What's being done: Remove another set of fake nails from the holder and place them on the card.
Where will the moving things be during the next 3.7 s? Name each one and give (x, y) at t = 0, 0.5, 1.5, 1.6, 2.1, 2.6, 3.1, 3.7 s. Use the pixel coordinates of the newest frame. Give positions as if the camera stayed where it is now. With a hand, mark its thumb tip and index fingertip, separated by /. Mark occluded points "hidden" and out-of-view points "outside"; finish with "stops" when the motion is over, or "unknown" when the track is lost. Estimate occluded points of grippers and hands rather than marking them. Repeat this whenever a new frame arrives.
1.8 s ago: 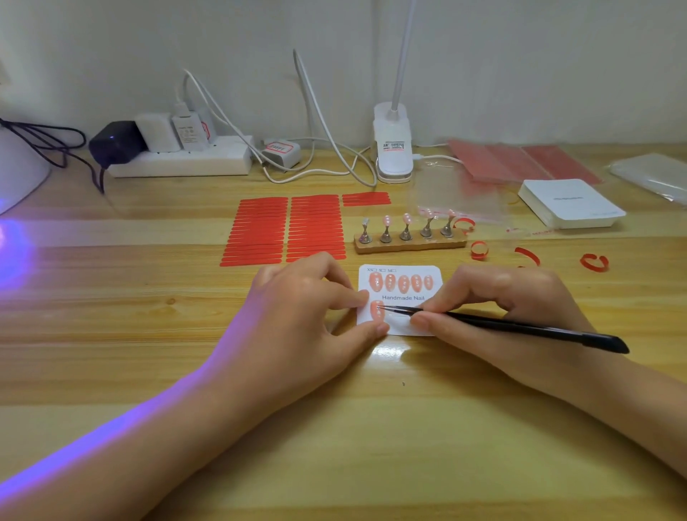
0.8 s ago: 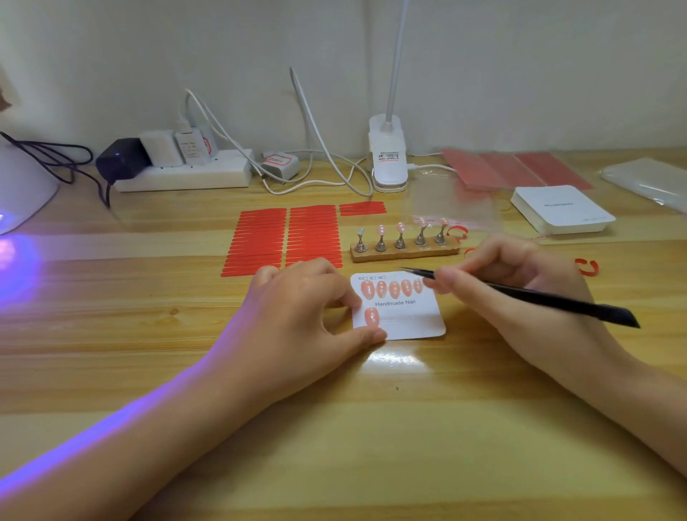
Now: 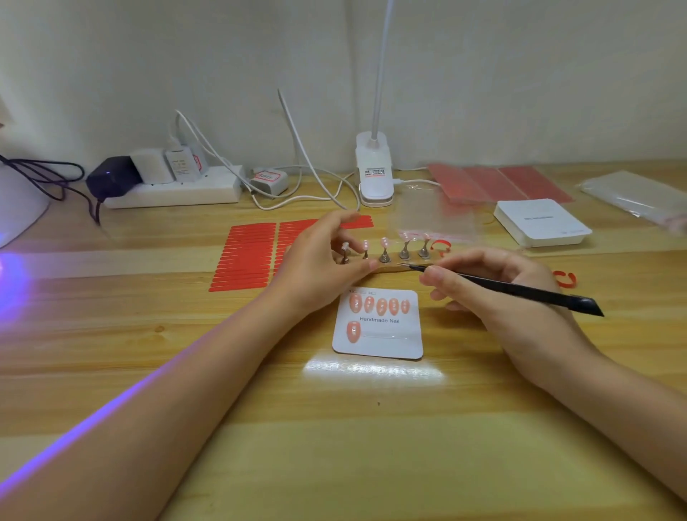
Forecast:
black tweezers: (505, 287) (510, 271) (446, 281) (446, 279) (452, 256) (456, 249) (473, 240) (477, 241)
pink fake nail: (365, 244) (365, 244) (365, 244) (365, 244) (364, 244) (367, 240) (381, 226) (384, 227)
left hand: (380, 261)/(366, 208) (379, 253)/(373, 218) (379, 256)/(372, 228) (379, 255)/(372, 227) (379, 257)/(375, 230) (378, 257)/(374, 229) (382, 257)/(371, 204) (342, 319)/(353, 309)
right hand: (427, 275)/(427, 270) (437, 255)/(444, 247) (389, 262)/(393, 259) (386, 263)/(394, 260) (389, 253)/(397, 251) (394, 238)/(402, 243) (415, 220)/(427, 230) (417, 222)/(429, 229)

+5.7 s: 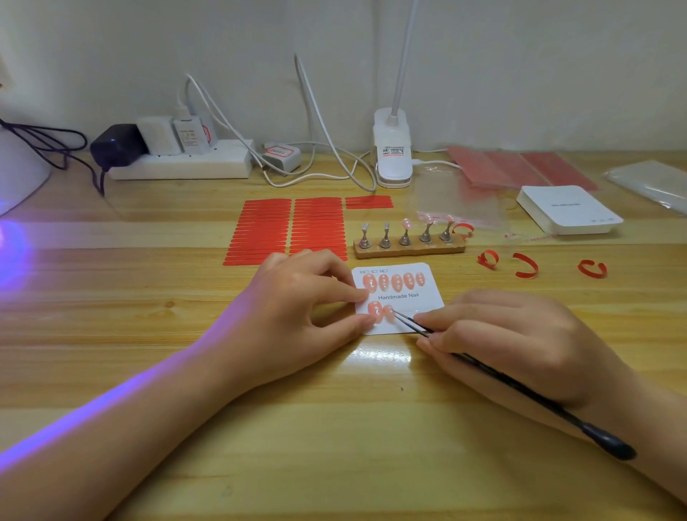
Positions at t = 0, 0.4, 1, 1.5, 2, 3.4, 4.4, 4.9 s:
black tweezers: hidden hidden (516, 293) (512, 282) (506, 280) (504, 281) (511, 285) (543, 290)
white nail display card: (398, 299) (397, 298) (408, 322) (420, 330) (423, 331) (423, 332) (423, 332) (413, 322)
left hand: (385, 323)/(376, 303) (382, 322)/(377, 303) (395, 322)/(400, 273) (402, 354)/(419, 277) (405, 354)/(423, 276) (403, 353)/(423, 277) (403, 355)/(420, 279) (412, 356)/(409, 275)

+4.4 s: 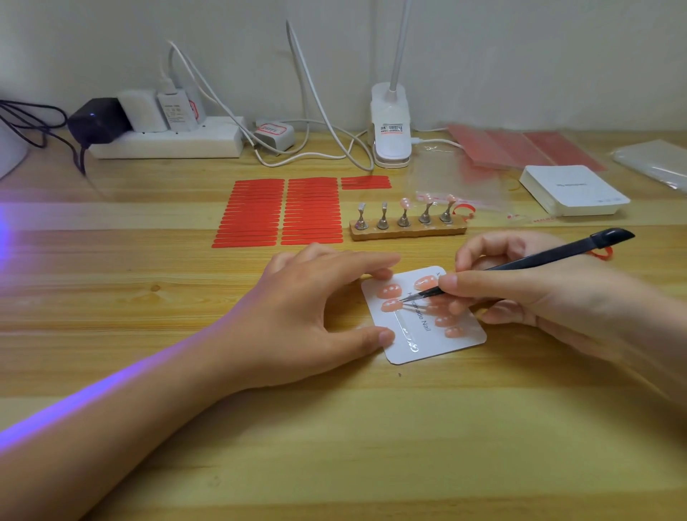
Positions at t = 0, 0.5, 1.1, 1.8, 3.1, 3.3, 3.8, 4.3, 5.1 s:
black tweezers: (517, 265) (553, 270) (538, 291) (543, 329) (547, 292) (549, 288) (575, 270) (584, 256) (578, 176)
white nail display card: (423, 315) (412, 306) (410, 302) (406, 302) (400, 285) stops
pink fake nail: (392, 305) (385, 303) (385, 303) (400, 321) (389, 300) stops
left hand: (401, 340)/(420, 259) (411, 340)/(409, 256) (404, 335)/(403, 289) (396, 338)/(400, 306) (397, 321)/(383, 288) (399, 319)/(384, 281) (390, 214)/(383, 157) (424, 219)/(410, 216) (422, 214)/(410, 214)
right hand: (447, 291)/(453, 272) (465, 269)/(476, 265) (435, 290)/(443, 284) (437, 329)/(463, 339) (446, 287)/(458, 288) (443, 277)/(453, 279) (484, 260)/(478, 248) (513, 228)/(487, 238) (480, 170)/(498, 168)

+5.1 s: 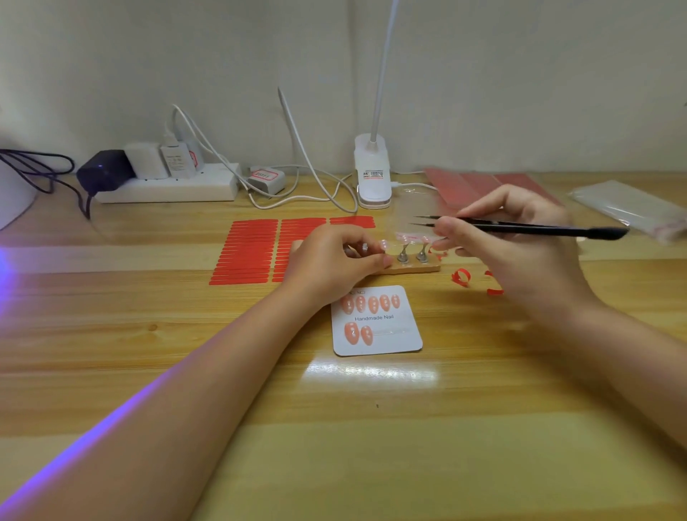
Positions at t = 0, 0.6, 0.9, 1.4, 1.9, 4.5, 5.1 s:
black tweezers: (520, 228) (465, 276) (468, 270) (474, 253) (488, 234) (524, 334) (482, 296)
white nail display card: (376, 320) (376, 320) (376, 320) (376, 320) (376, 320) (379, 319) (391, 332)
pink fake nail: (383, 244) (383, 244) (383, 244) (384, 245) (393, 237) (379, 338) (379, 338)
left hand: (399, 255)/(387, 255) (397, 255)/(385, 258) (398, 256)/(383, 260) (397, 255)/(384, 260) (399, 257)/(387, 263) (371, 347)/(379, 306) (366, 324)/(398, 288)
right hand: (440, 222)/(457, 219) (400, 263)/(414, 259) (405, 259)/(419, 257) (405, 250)/(419, 251) (421, 222)/(442, 237) (416, 331)/(448, 339) (414, 312)/(436, 313)

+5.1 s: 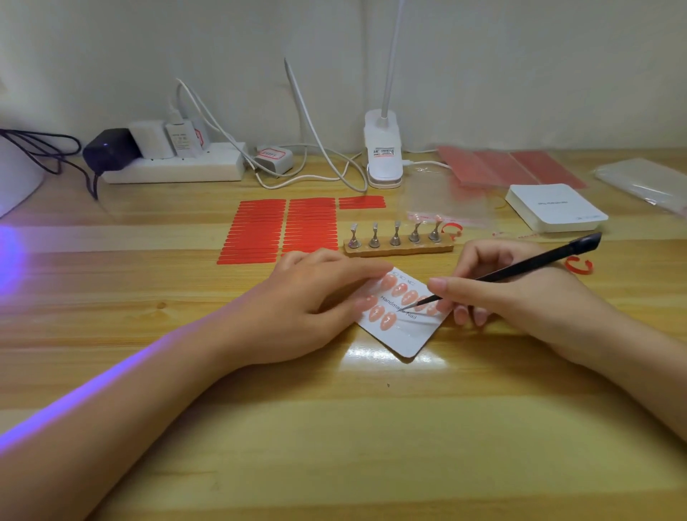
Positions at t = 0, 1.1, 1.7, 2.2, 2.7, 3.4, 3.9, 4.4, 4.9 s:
black tweezers: (500, 274) (483, 267) (489, 264) (487, 265) (486, 264) (482, 267) (490, 266) (488, 270) (501, 279)
left hand: (377, 302)/(410, 266) (408, 346)/(415, 258) stops
right hand: (428, 290)/(450, 292) (422, 287)/(437, 286) (436, 283)/(441, 278) (430, 285)/(438, 282) (431, 282)/(443, 282) (426, 288)/(434, 283) (437, 280)/(441, 267) (430, 285)/(437, 274) (435, 293)/(444, 285)

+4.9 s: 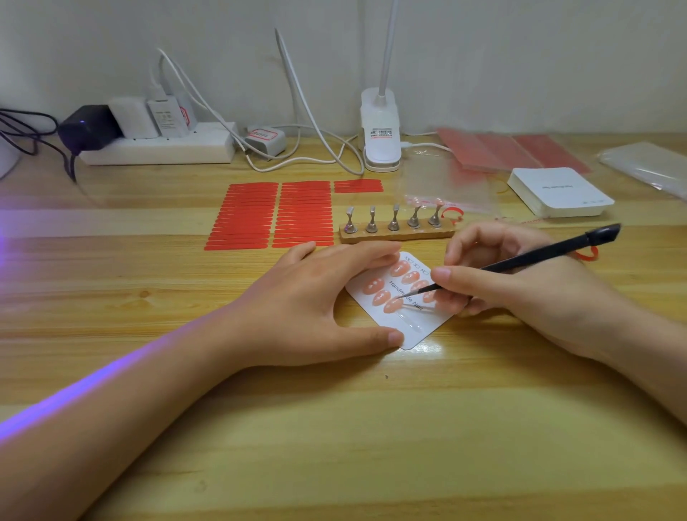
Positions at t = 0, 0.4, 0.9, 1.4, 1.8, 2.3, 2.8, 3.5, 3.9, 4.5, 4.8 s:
black tweezers: (509, 264) (520, 274) (542, 268) (528, 284) (532, 275) (534, 283) (510, 258) (490, 256) (487, 255) (489, 258) (491, 259)
white nail display card: (406, 300) (405, 300) (400, 297) (396, 294) (403, 291) (404, 293) (409, 308) (408, 312) stops
left hand: (409, 339)/(422, 246) (410, 339)/(418, 243) (409, 342)/(408, 246) (407, 318)/(386, 261) (389, 314)/(389, 273) (390, 313)/(392, 272) (362, 287)/(402, 233) (402, 346)/(428, 242) (403, 347)/(427, 226) (405, 346)/(429, 236) (403, 345)/(430, 238)
right hand: (438, 280)/(446, 271) (437, 287)/(445, 282) (446, 264)/(456, 263) (426, 286)/(450, 292) (448, 281)/(462, 288) (441, 291)/(460, 300) (435, 279)/(460, 277) (421, 280)/(444, 280) (420, 280)/(426, 271) stops

